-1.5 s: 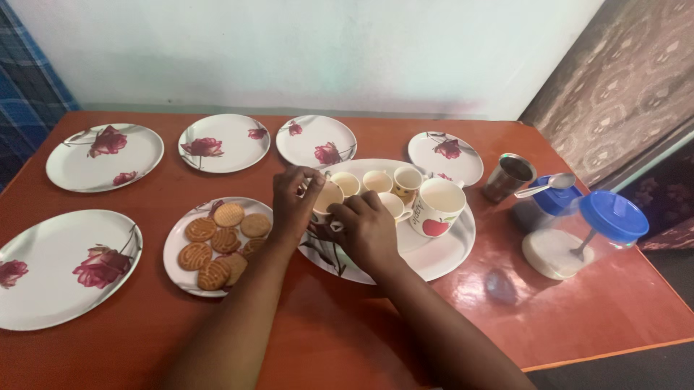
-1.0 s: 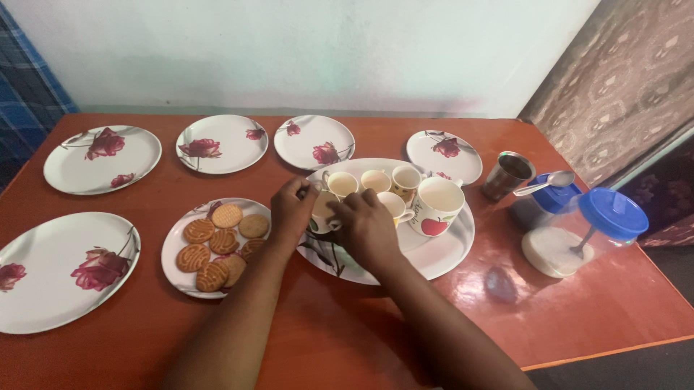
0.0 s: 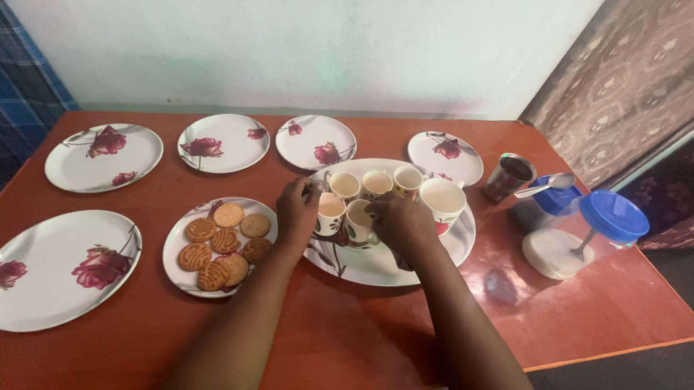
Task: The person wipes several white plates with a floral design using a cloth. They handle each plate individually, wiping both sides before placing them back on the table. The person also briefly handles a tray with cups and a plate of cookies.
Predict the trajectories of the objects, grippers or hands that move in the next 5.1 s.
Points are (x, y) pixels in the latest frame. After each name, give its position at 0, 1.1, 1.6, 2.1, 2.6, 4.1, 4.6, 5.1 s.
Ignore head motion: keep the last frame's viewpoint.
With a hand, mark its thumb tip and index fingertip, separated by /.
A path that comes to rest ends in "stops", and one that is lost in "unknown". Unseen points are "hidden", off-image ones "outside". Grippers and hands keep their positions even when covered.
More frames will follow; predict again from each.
crumpled wiping cloth: (400, 255) (407, 246) (417, 257) (410, 262) (403, 266) (398, 256) (413, 254) (413, 256)
left hand: (317, 185)/(312, 184) (321, 187)/(315, 187) (334, 193)/(327, 191) (322, 200)/(325, 190) (317, 195)/(321, 189) (316, 188)/(317, 188) (330, 232)/(335, 196) (339, 237)/(337, 194)
right hand: (377, 219)/(369, 212) (383, 214)/(383, 210) (386, 233)/(394, 225) (394, 228)/(389, 226) (383, 228)/(375, 223) (374, 228)/(373, 220) (397, 222)/(394, 215) (396, 221)/(398, 218)

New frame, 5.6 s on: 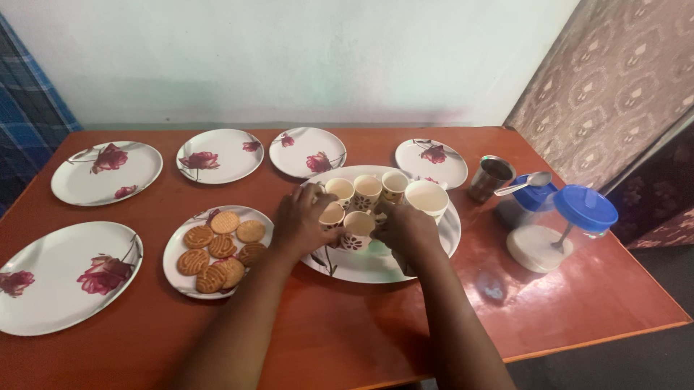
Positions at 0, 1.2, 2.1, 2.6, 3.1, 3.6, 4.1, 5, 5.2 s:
small white floral plate: (432, 164) (432, 164) (432, 164) (432, 164) (429, 155) (433, 146) (409, 101) (326, 157) (315, 165)
crumpled wiping cloth: (402, 260) (396, 243) (400, 189) (418, 161) (420, 167) (420, 164) (407, 141) (302, 194) (299, 185)
left hand: (345, 232)/(335, 197) (361, 233)/(354, 208) (372, 179)/(363, 170) (394, 158)/(385, 155) (395, 160)/(385, 144) (401, 155)/(396, 157) (379, 131)/(388, 125) (280, 173)/(294, 168) (277, 178)/(285, 165)
right hand: (374, 238)/(379, 215) (377, 204)/(388, 201) (399, 154)/(395, 161) (413, 133)/(413, 134) (416, 150)/(415, 148) (418, 150)/(415, 149) (407, 123)/(407, 116) (304, 207)/(296, 174) (304, 198)/(296, 170)

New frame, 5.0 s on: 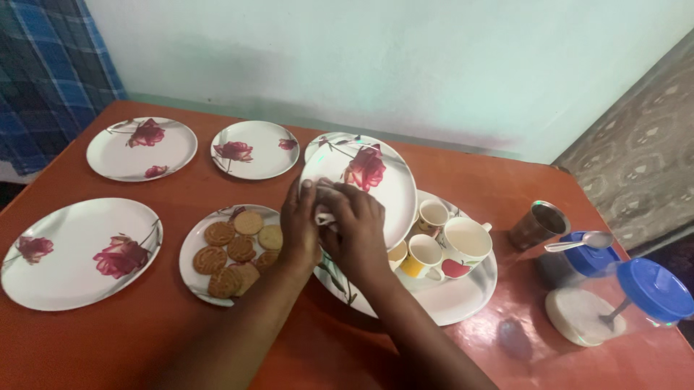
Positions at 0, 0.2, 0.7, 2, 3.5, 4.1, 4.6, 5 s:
small white floral plate: (359, 193) (342, 204) (340, 233) (316, 249) (305, 227) (318, 218) (299, 234) (291, 217)
crumpled wiping cloth: (325, 211) (324, 201) (332, 193) (331, 199) (310, 211) (288, 229) (371, 185) (296, 223)
left hand: (306, 181)/(321, 177) (301, 188)/(312, 173) (300, 212)/(315, 189) (303, 214)/(323, 194) (270, 208)/(293, 184) (260, 200)/(295, 203) (268, 200)/(292, 179) (249, 197)/(283, 177)
right hand: (326, 225)/(322, 190) (327, 215)/(322, 185) (335, 215)/(329, 186) (334, 218)/(330, 193) (315, 237)/(316, 202) (298, 257)/(284, 226) (374, 202)/(372, 175) (303, 253)/(297, 213)

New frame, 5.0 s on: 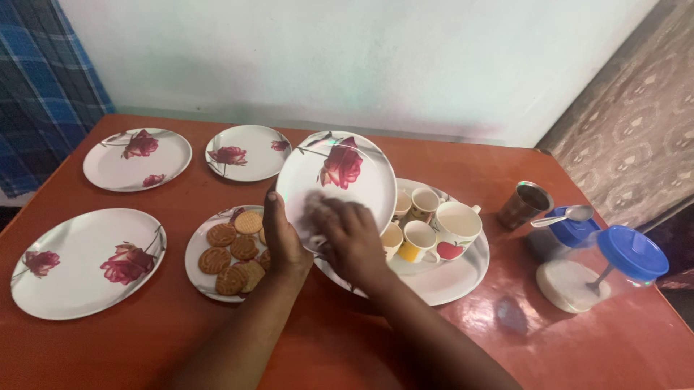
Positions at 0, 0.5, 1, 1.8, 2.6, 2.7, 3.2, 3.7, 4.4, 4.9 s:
small white floral plate: (336, 193) (327, 182) (330, 188) (349, 198) (380, 215) (378, 215) (377, 217) (357, 203) (346, 197) (350, 195)
crumpled wiping cloth: (313, 217) (322, 210) (351, 197) (376, 185) (398, 178) (380, 185) (390, 180) (323, 211) (368, 187) (310, 238)
left hand: (268, 196)/(296, 177) (253, 191)/(280, 171) (263, 190)/(282, 172) (286, 193)/(303, 177) (330, 210)/(342, 189) (327, 209)/(339, 190) (327, 208)/(339, 190) (294, 201)/(311, 182) (285, 195)/(298, 172) (287, 202)/(309, 185)
right hand: (320, 245)/(315, 207) (327, 228)/(322, 203) (355, 222)/(354, 187) (378, 194)/(379, 168) (392, 184)/(406, 155) (381, 187)/(386, 159) (391, 190)/(397, 159) (326, 232)/(324, 201) (370, 203)/(371, 169) (315, 247)/(303, 216)

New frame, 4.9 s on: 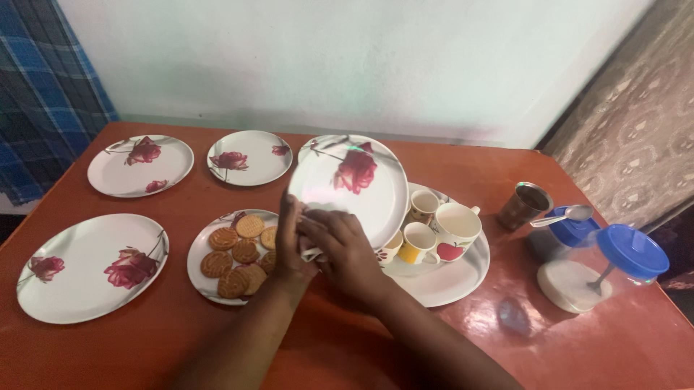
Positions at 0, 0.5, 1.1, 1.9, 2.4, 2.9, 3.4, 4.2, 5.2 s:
small white floral plate: (348, 197) (318, 184) (296, 175) (316, 194) (327, 194) (320, 174) (336, 184) (324, 183) (333, 182)
crumpled wiping cloth: (309, 241) (338, 205) (314, 214) (377, 211) (392, 184) (334, 161) (322, 164) (362, 148) (289, 180)
left hand: (286, 205)/(307, 188) (264, 193)/(272, 174) (251, 192)/(266, 178) (275, 190)/(275, 157) (301, 196)/(290, 198) (280, 185)/(281, 174) (293, 191)/(297, 177) (283, 188)/(286, 180) (272, 181)/(296, 163)
right hand: (314, 250)/(302, 219) (351, 226)/(338, 189) (322, 235)/(312, 208) (368, 217)/(364, 201) (386, 185)/(390, 165) (332, 181)/(335, 144) (323, 181)/(317, 157) (365, 176)/(354, 138) (295, 210)/(288, 178)

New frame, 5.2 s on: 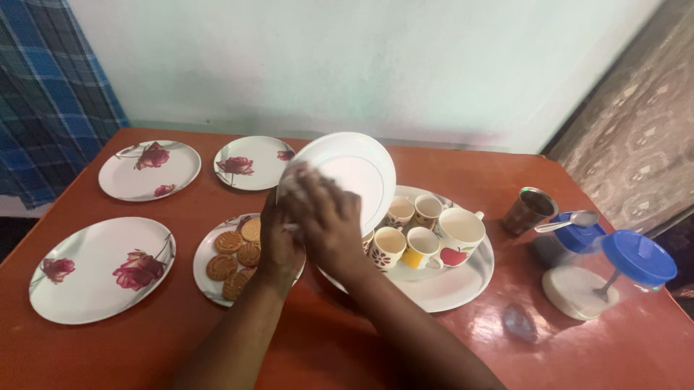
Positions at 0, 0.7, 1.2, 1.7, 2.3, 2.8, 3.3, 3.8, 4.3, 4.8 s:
small white floral plate: (338, 188) (331, 187) (329, 189) (337, 189) (326, 183) (318, 186) (300, 172) (319, 179) (341, 211) (346, 197)
crumpled wiping cloth: (295, 186) (322, 177) (357, 167) (328, 173) (295, 194) (358, 166) (359, 173) (385, 160) (378, 166) (314, 182)
left hand: (278, 188)/(302, 169) (281, 191)/(297, 173) (284, 193)/(296, 172) (285, 189)/(298, 169) (271, 188)/(288, 171) (264, 190)/(276, 174) (240, 184)/(259, 163) (237, 185)/(281, 162) (315, 215)/(317, 193) (314, 209)/(315, 188)
right hand: (301, 216)/(294, 185) (321, 204)/(317, 171) (357, 189)/(354, 150) (332, 193)/(327, 162) (300, 219)/(291, 191) (358, 186)/(353, 153) (352, 198)/(354, 160) (378, 178)/(377, 149) (374, 180)/(368, 157) (312, 208)/(304, 178)

